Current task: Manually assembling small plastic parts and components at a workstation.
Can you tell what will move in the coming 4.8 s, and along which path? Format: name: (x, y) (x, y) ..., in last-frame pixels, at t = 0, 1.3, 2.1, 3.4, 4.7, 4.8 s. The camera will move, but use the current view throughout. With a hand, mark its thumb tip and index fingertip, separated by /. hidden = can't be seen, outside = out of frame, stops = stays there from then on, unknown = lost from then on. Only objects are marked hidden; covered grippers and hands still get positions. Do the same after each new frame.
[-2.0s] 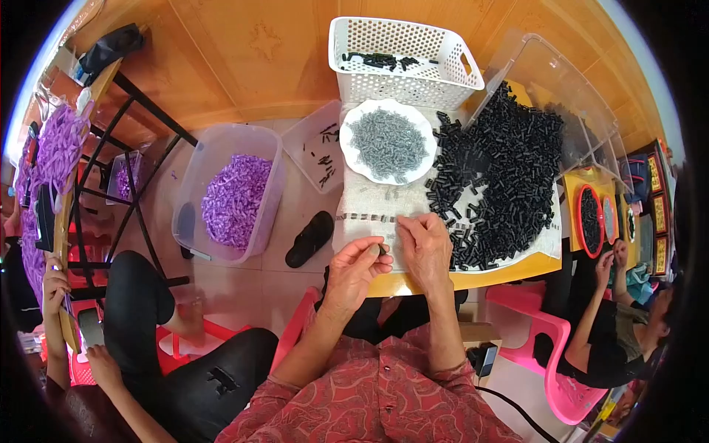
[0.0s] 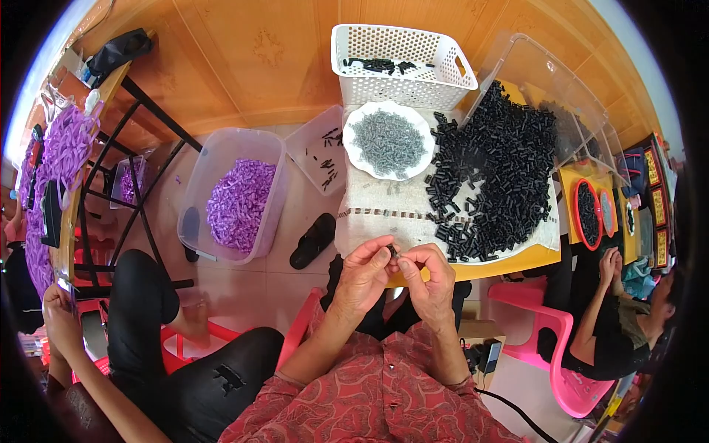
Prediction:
small black plastic clip piece: (392, 250) (393, 249) (399, 256) (398, 261) (406, 255) (406, 255)
left hand: (382, 254)/(388, 237) (386, 254)/(392, 238) (391, 255)/(400, 248) (389, 256)/(399, 253) (397, 253)/(403, 246) unknown
right hand: (404, 259)/(407, 257) (409, 262)/(411, 261) (411, 260)/(414, 258) (406, 267)/(409, 266) (486, 235)/(483, 221) (488, 235)/(489, 224)

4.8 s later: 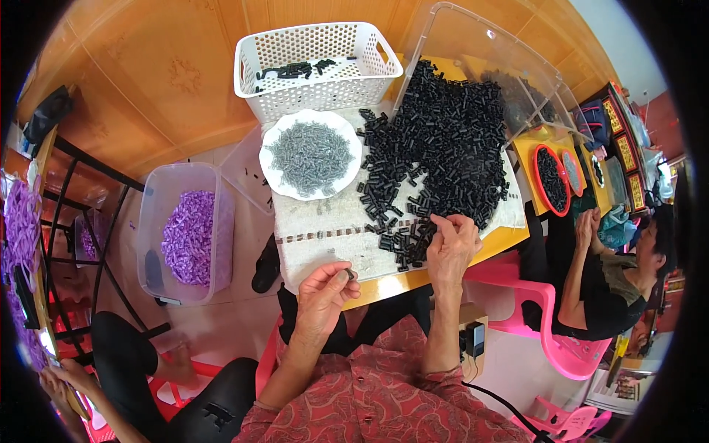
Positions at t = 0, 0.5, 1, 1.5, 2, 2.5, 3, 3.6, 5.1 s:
small black plastic clip half: hidden hidden (420, 226) (380, 252) (369, 272) (366, 279) (369, 284) (364, 284) (351, 286)
right hand: (441, 232)/(439, 221) (427, 224)/(428, 221) (416, 222)/(419, 218) (385, 256)/(380, 244) (375, 274)/(370, 261) (370, 286)/(370, 273) (372, 291)/(374, 280) (367, 295)/(369, 284) (355, 292)/(358, 284)

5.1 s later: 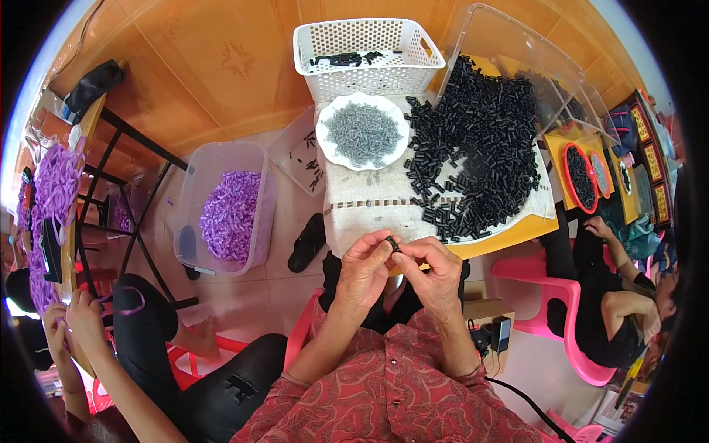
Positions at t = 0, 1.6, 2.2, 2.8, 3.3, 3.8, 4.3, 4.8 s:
small black plastic clip piece: (391, 241) (393, 245) (395, 247) (396, 248) (397, 254) stops
left hand: (383, 247)/(385, 234) (386, 249)/(389, 237) (387, 250)/(391, 239) (387, 248)/(389, 234) (387, 250)/(390, 234) (389, 247)/(398, 233) (394, 252)/(402, 231) (397, 268)/(399, 238)

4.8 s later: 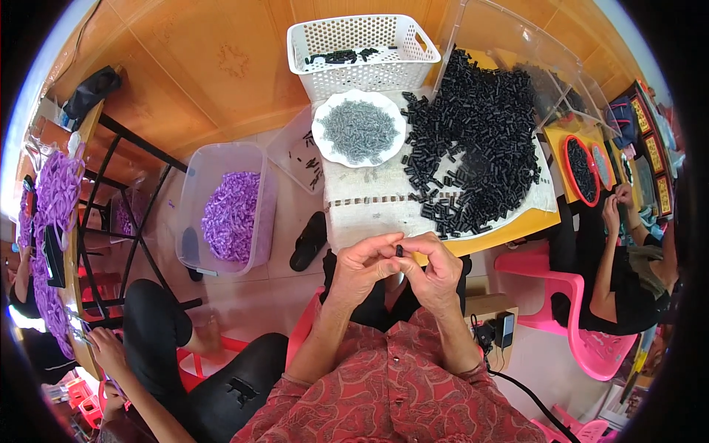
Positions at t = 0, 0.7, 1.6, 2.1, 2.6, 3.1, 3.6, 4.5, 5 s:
left hand: (396, 266)/(397, 235) (387, 246)/(394, 224) (362, 202)/(370, 192) (328, 183)/(335, 174) (331, 40)/(336, 42) (358, 202)/(361, 195) (367, 223)/(371, 217) (378, 234)/(382, 228) (382, 236)/(386, 230)
right hand: (396, 259)/(407, 245) (396, 259)/(403, 237) (398, 242)/(398, 232) (373, 238)/(374, 234) (397, 243)/(397, 238) (446, 196)/(447, 191) (462, 196)/(458, 184) (448, 192)/(445, 179) (443, 194)/(443, 183)

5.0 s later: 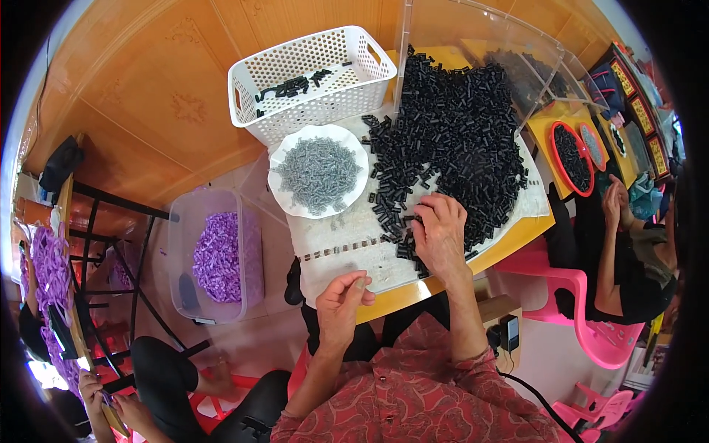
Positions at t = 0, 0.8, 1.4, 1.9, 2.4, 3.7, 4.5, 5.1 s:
small black plastic clip piece: hidden (374, 275) (367, 282) (347, 278) (347, 279) (348, 285) (356, 291) (364, 290)
left hand: (359, 282)/(364, 273) (367, 282)/(369, 266) (363, 286)/(367, 273) (343, 282)/(350, 273) (340, 281)/(347, 273) (341, 291)/(342, 275) (348, 296)/(352, 281) (355, 294)/(361, 279)
right hand: (420, 224)/(419, 213) (385, 280)/(382, 276) (376, 284)/(373, 285) (372, 271)/(372, 268) (367, 217)/(366, 208) (370, 290)/(370, 284) (368, 297)/(370, 293) (427, 239)/(429, 231)

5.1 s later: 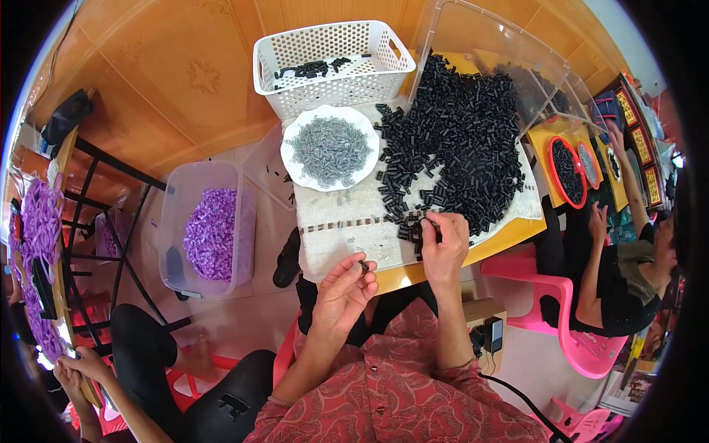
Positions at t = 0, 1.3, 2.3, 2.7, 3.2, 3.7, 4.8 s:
small black plastic clip half: hidden (398, 234) (362, 270) stops
right hand: (427, 223)/(431, 216) (403, 239)/(406, 232) (369, 279)/(372, 269) (368, 279)/(372, 272) (366, 279)/(370, 275) (366, 280)/(370, 272) (362, 284)/(374, 271)

